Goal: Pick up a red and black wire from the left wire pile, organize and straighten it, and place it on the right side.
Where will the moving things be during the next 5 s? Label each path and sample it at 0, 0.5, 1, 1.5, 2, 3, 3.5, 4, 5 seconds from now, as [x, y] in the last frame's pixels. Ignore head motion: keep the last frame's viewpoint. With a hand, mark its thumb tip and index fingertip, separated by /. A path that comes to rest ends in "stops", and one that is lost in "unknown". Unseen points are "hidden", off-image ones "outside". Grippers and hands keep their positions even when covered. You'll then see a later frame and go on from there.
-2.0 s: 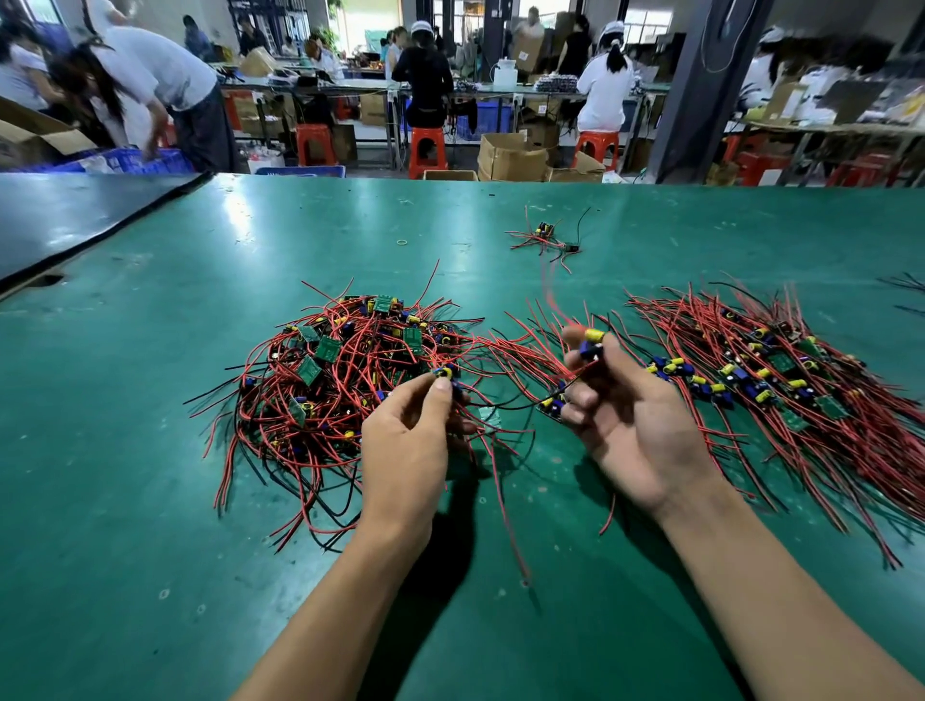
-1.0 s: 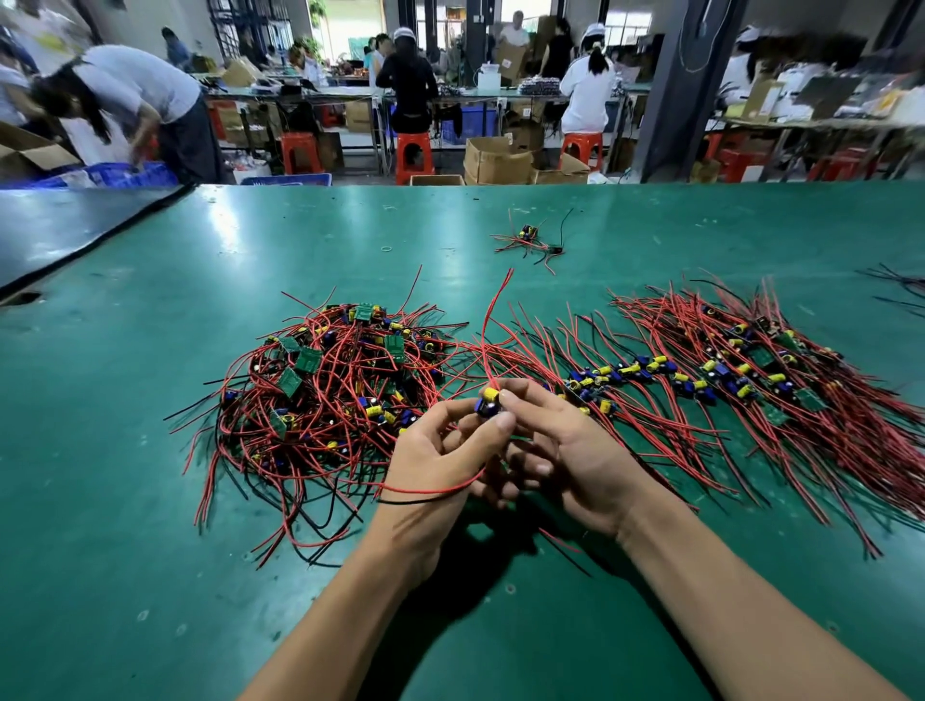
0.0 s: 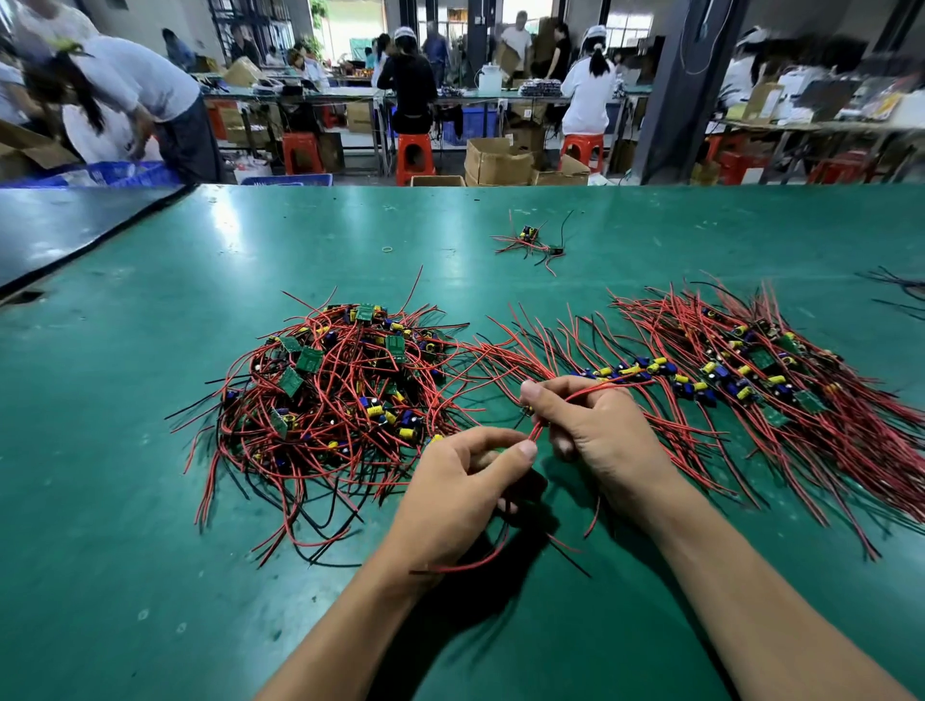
small circuit board with red and black wires: [516, 465] [502, 459] [497, 460] [508, 467] [516, 477] [510, 477] [515, 477] [462, 409] [528, 451]
left hand: [532, 449]/[537, 446] [500, 440]/[520, 445] [502, 436]/[518, 448] [513, 447]/[529, 464] [521, 458]/[532, 473] [516, 454]/[528, 469] [522, 464]/[537, 479] [456, 374]/[462, 388] [522, 451]/[517, 442]
right hand: [525, 385]/[530, 403] [498, 423]/[488, 418] [499, 405]/[494, 424] [558, 361]/[551, 386] [580, 350]/[585, 383] [542, 373]/[528, 403] [574, 356]/[570, 377] [476, 436]/[482, 419] [501, 412]/[508, 422]

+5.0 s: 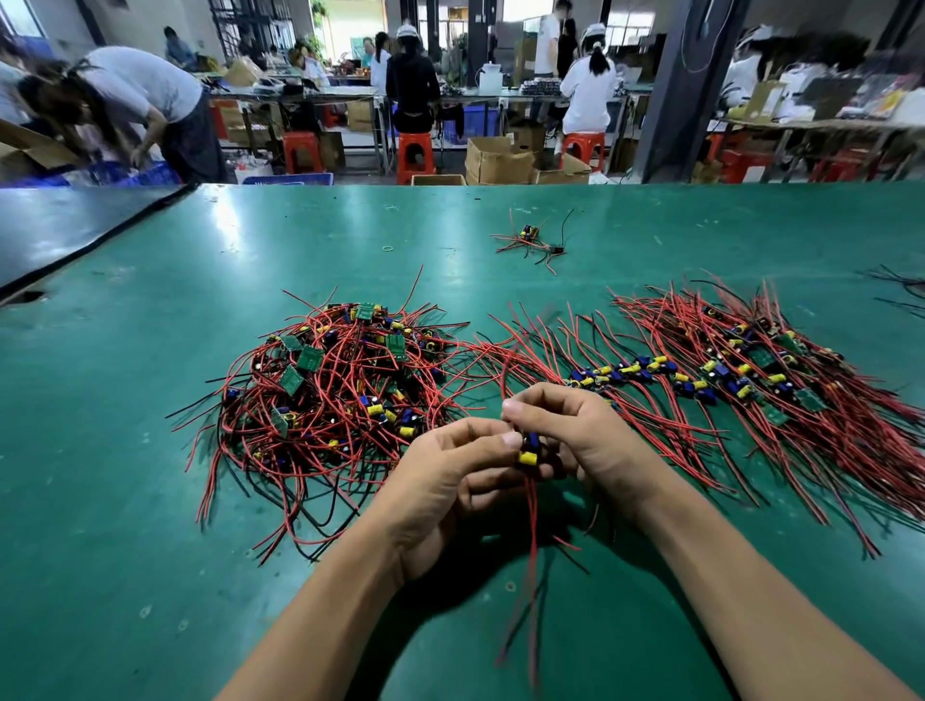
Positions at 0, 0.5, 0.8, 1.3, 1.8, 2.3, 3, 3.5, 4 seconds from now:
small circuit board with red and black wires: [529, 449] [520, 469] [519, 468] [523, 480] [529, 492] [523, 473] [530, 490] [479, 416] [501, 409]
left hand: [523, 449]/[518, 440] [513, 452]/[533, 452] [520, 452]/[541, 454] [526, 464]/[550, 471] [531, 478]/[556, 487] [523, 448]/[542, 459] [541, 473]/[554, 486] [466, 387]/[501, 390] [473, 394]/[517, 393]
right hand: [502, 410]/[509, 420] [496, 422]/[490, 427] [513, 394]/[518, 406] [551, 364]/[560, 384] [576, 350]/[587, 382] [504, 395]/[507, 421] [587, 352]/[586, 382] [478, 413]/[503, 399] [498, 410]/[498, 390]

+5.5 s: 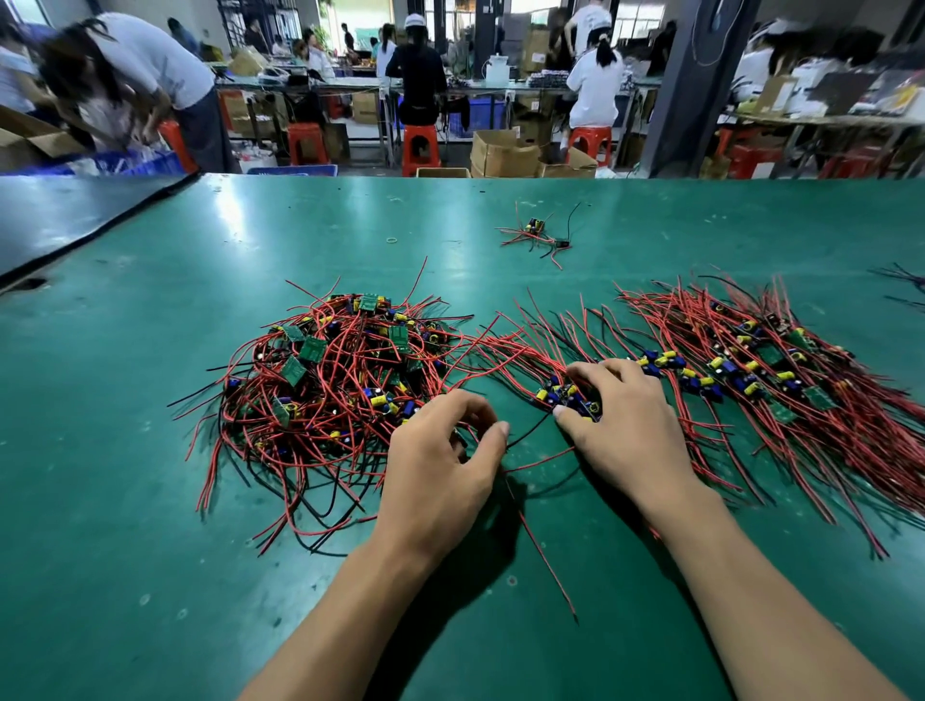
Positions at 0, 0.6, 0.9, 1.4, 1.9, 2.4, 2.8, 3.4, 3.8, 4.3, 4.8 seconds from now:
small circuit board with red and black wires: [474, 445] [473, 440] [470, 440] [468, 437] [464, 435] [464, 434] [460, 431] [464, 434] [462, 434] [468, 432] [499, 426]
bunch of straightened wired circuit boards: [723, 373] [720, 370] [720, 371] [725, 368] [731, 370] [740, 370] [740, 371] [743, 368] [739, 367] stops
left hand: [502, 426]/[496, 428] [497, 416]/[492, 408] [497, 419]/[490, 409] [491, 414]/[484, 403] [487, 415]/[481, 401] [486, 412]/[482, 398] [486, 409]/[480, 394] [487, 413]/[482, 396] [486, 417]/[481, 398] [487, 417]/[485, 394] [491, 404]/[487, 384]
right hand: [560, 404]/[574, 364] [542, 408]/[567, 360] [545, 412]/[565, 374] [598, 395]/[605, 353] [587, 384]/[608, 343] [566, 414]/[582, 376] [636, 398]/[681, 362] [680, 371]/[691, 328] [630, 370]/[649, 335] [566, 398]/[576, 369] [500, 399]/[476, 393]

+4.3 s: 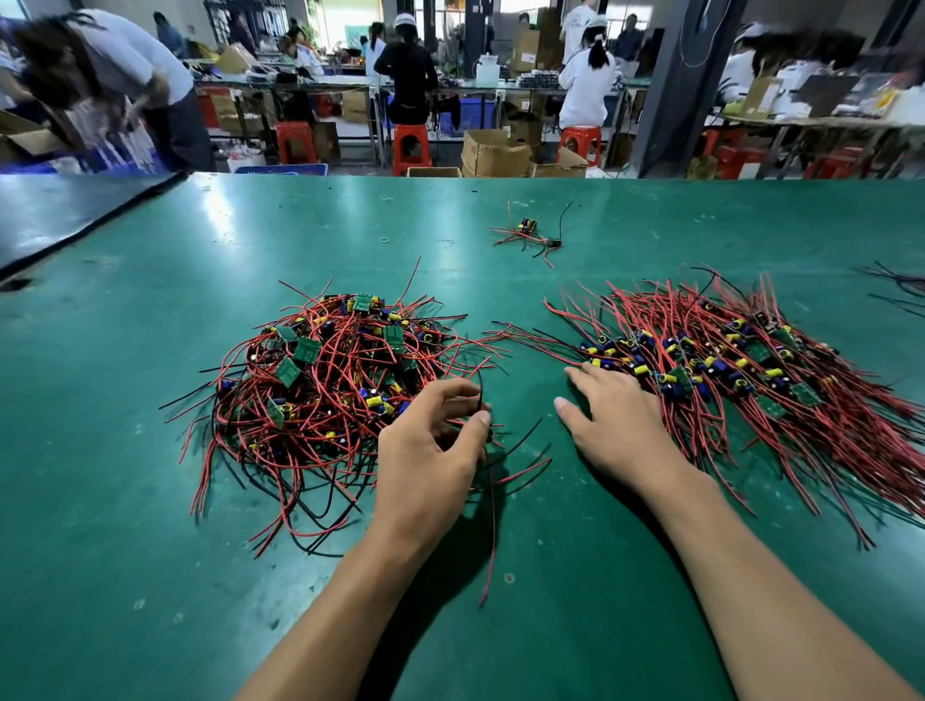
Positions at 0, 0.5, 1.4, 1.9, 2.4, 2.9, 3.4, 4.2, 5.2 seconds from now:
small circuit board with red and black wires: [465, 431] [496, 425] [643, 326] [504, 440] [510, 446] [505, 455] [507, 468] [505, 467] [508, 474]
left hand: [484, 415]/[482, 393] [488, 403]/[483, 383] [459, 377]/[483, 387] [497, 397]/[512, 414] [509, 424]/[516, 422] [508, 428]/[525, 438] [519, 440]/[530, 459] [512, 439]/[528, 456] [522, 457]/[536, 470]
right hand: [561, 397]/[570, 368] [497, 398]/[473, 392] [638, 311]/[629, 309] [498, 416]/[498, 416] [507, 399]/[513, 392] [498, 409]/[489, 423] [536, 368]/[547, 395] [544, 355]/[527, 371] [567, 351]/[578, 371]

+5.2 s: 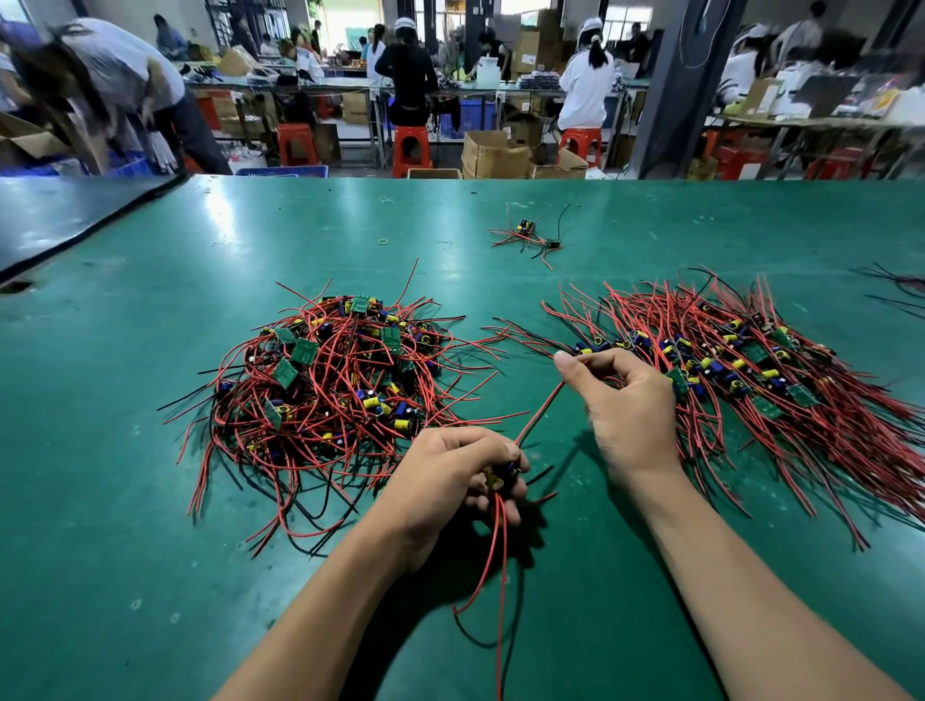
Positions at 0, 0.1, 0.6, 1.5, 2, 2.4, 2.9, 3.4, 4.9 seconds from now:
small circuit board with red and black wires: [500, 476] [499, 475] [487, 424] [501, 381] [512, 422] [513, 448] [517, 464] [508, 468] [502, 465]
left hand: [514, 458]/[527, 471] [510, 456]/[527, 471] [486, 407]/[504, 404] [483, 402]/[495, 401] [513, 420]/[520, 421] [516, 436]/[526, 419] [519, 441]/[527, 445] [507, 449]/[515, 447] [501, 443]/[510, 450]
right hand: [560, 353]/[571, 372] [562, 354]/[576, 373] [548, 357]/[547, 371] [517, 366]/[527, 410] [497, 385]/[518, 408] [487, 412]/[470, 412] [507, 388]/[489, 407] [487, 417]/[481, 433] [489, 409]/[482, 424]

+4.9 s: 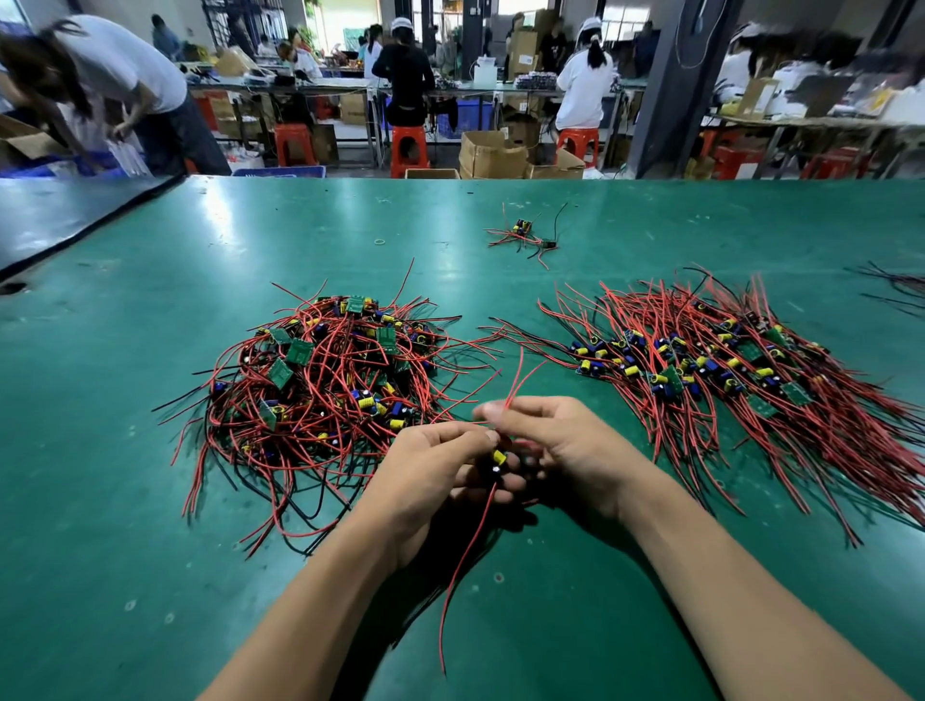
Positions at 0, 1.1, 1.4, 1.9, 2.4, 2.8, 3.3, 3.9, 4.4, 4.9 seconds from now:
small circuit board with red and black wires: [496, 464] [490, 451] [482, 437] [618, 359] [617, 380] stops
small circuit board with red and black wires: hidden hidden hidden [436, 441] [429, 443] [432, 446] [441, 433] [495, 419] [486, 457] [496, 471]
left hand: [496, 442]/[505, 449] [435, 373]/[494, 408] [410, 364]/[475, 377] [468, 411]/[474, 431] [450, 433]/[443, 419] [453, 427]/[448, 430] [461, 417]/[461, 424] [505, 422]/[511, 418] [492, 439]/[520, 442] [510, 443]/[519, 445]
right hand: [484, 408]/[478, 423] [537, 348]/[552, 343] [471, 408]/[509, 370] [598, 356]/[606, 342] [547, 405]/[558, 393] [523, 409]/[525, 405] [503, 400]/[493, 401] [542, 354]/[521, 355] [504, 388]/[480, 400] [492, 393]/[487, 421]

